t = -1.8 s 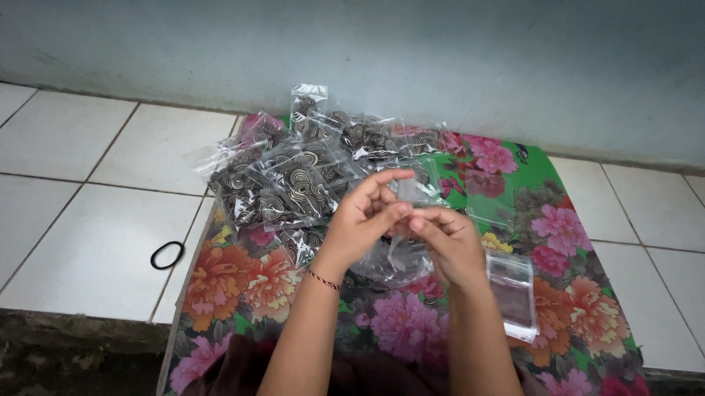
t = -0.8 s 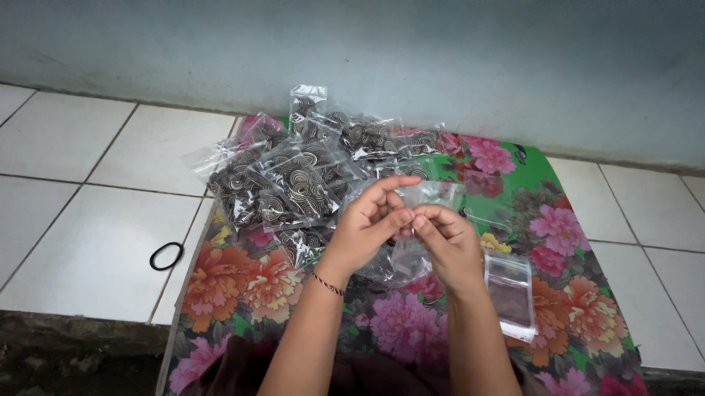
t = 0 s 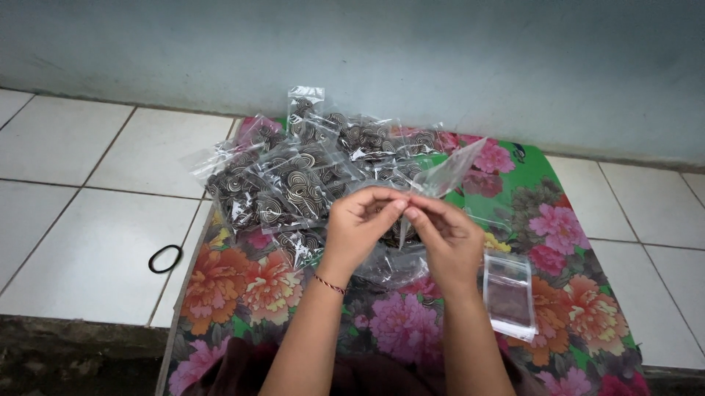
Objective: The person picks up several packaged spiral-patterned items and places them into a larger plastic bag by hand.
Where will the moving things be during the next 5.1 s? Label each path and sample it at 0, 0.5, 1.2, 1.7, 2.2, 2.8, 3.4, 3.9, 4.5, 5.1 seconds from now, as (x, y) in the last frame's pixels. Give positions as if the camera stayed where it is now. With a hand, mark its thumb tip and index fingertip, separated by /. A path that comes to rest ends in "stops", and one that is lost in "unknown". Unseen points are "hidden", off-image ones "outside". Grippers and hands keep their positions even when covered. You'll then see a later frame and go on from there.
small empty clear zip bag: (441, 180) (441, 182) (409, 190) (406, 186) (387, 204) (419, 206) (477, 208) (403, 208) (410, 217) (401, 220)
left hand: (406, 203)/(406, 195) (405, 200)/(408, 195) (406, 201)/(409, 199) (405, 205)/(403, 196) (418, 216)/(418, 206) (390, 192)/(392, 189) (433, 255)/(437, 235) (442, 258)/(443, 229) (435, 267)/(434, 246) (437, 269)/(433, 252)
right hand: (402, 209)/(409, 195) (404, 213)/(413, 199) (412, 213)/(416, 201) (408, 220)/(410, 204) (424, 213)/(415, 205) (459, 204)/(453, 195) (445, 232)/(455, 225) (452, 254)/(442, 245) (441, 267)/(440, 256) (446, 262)/(438, 256)

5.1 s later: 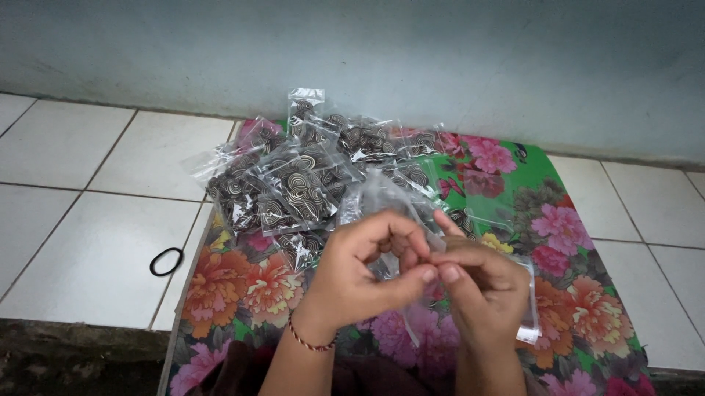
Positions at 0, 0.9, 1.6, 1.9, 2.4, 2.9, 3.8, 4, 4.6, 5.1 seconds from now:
small empty clear zip bag: (397, 222) (394, 190) (402, 194) (399, 196) (387, 190) (384, 193) (383, 192) (385, 194) (393, 192) (399, 213)
left hand: (432, 272)/(428, 255) (418, 230)/(417, 218) (414, 225)/(418, 214) (417, 224)/(418, 214) (417, 224)/(418, 212) (416, 225)/(418, 214) (417, 223)/(415, 212) (419, 225)/(417, 214) (422, 221)/(422, 209) (426, 234)/(418, 194)
right hand: (442, 265)/(435, 259) (422, 227)/(420, 220) (421, 220)/(419, 217) (422, 221)/(421, 218) (427, 223)/(424, 217) (427, 218)/(423, 217) (419, 213)/(414, 213) (424, 212)/(416, 214) (429, 222)/(428, 219) (438, 228)/(427, 226)

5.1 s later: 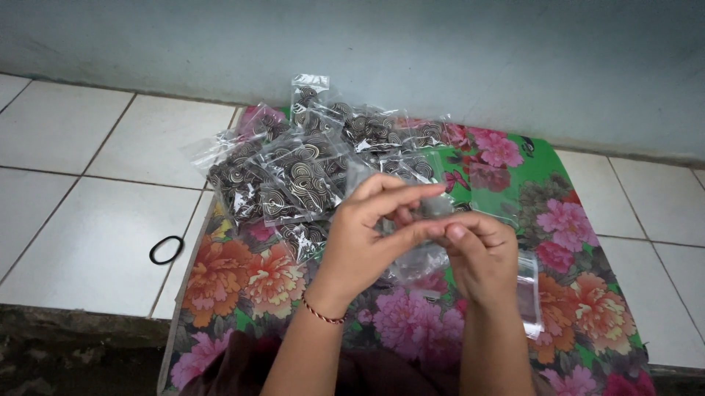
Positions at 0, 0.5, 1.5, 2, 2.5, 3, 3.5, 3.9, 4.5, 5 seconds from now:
small empty clear zip bag: (410, 207) (410, 206) (430, 175) (437, 180) (441, 180) (432, 176) (464, 203) (424, 182) (383, 182) (386, 203)
left hand: (440, 230)/(432, 188) (442, 227)/(430, 197) (438, 217)/(425, 190) (436, 225)/(430, 214) (434, 221)/(426, 217) (415, 211)/(411, 212) (409, 200)/(420, 195) (365, 180)/(366, 181) (321, 171)/(318, 175) (329, 190)/(338, 192)
right hand: (450, 224)/(437, 221) (450, 232)/(439, 220) (430, 232)/(441, 206) (423, 233)/(443, 210) (422, 232)/(442, 209) (435, 213)/(436, 209) (429, 199)/(429, 199) (413, 198)/(422, 193) (436, 189)/(448, 175) (420, 198)/(419, 193)

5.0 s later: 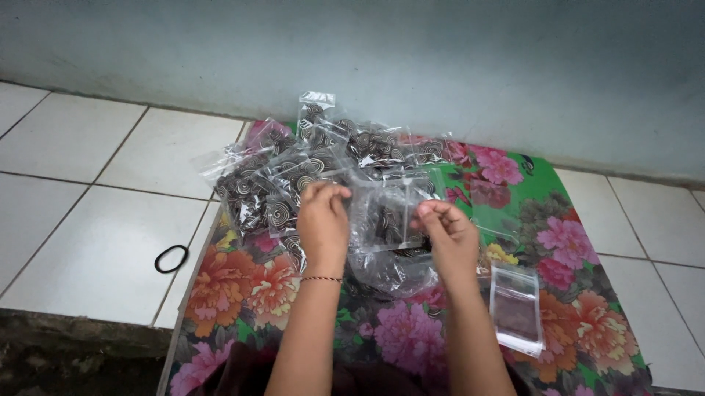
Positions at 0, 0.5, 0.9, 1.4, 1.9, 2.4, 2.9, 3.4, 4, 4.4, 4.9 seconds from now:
small empty clear zip bag: (391, 213) (382, 201) (387, 209) (387, 205) (388, 205) (385, 205) (385, 205) (377, 203) (383, 204) (385, 196) (388, 201)
left hand: (337, 200)/(346, 202) (400, 213)/(361, 190) (400, 208)/(372, 187) (384, 204)/(364, 186) (388, 205)/(366, 186) (399, 207)/(362, 184) (403, 206)/(372, 186) (335, 183)/(335, 193) (340, 180)/(325, 191) (351, 187)/(336, 185) (345, 186)/(338, 182)
right hand: (423, 209)/(423, 204) (410, 216)/(403, 215) (393, 220)/(410, 204) (397, 215)/(397, 207) (406, 213)/(401, 206) (402, 215)/(406, 209) (387, 227)/(396, 205) (406, 222)/(409, 213) (403, 216)/(410, 212) (410, 217)/(412, 209) (407, 216)/(413, 218)

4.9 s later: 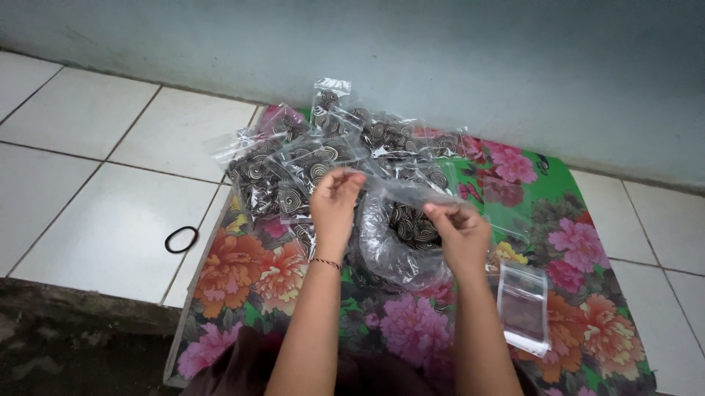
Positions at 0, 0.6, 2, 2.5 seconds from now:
right hand: (424, 210)/(430, 212) (436, 205)/(440, 210) (461, 202)/(448, 189) (455, 209)/(440, 203)

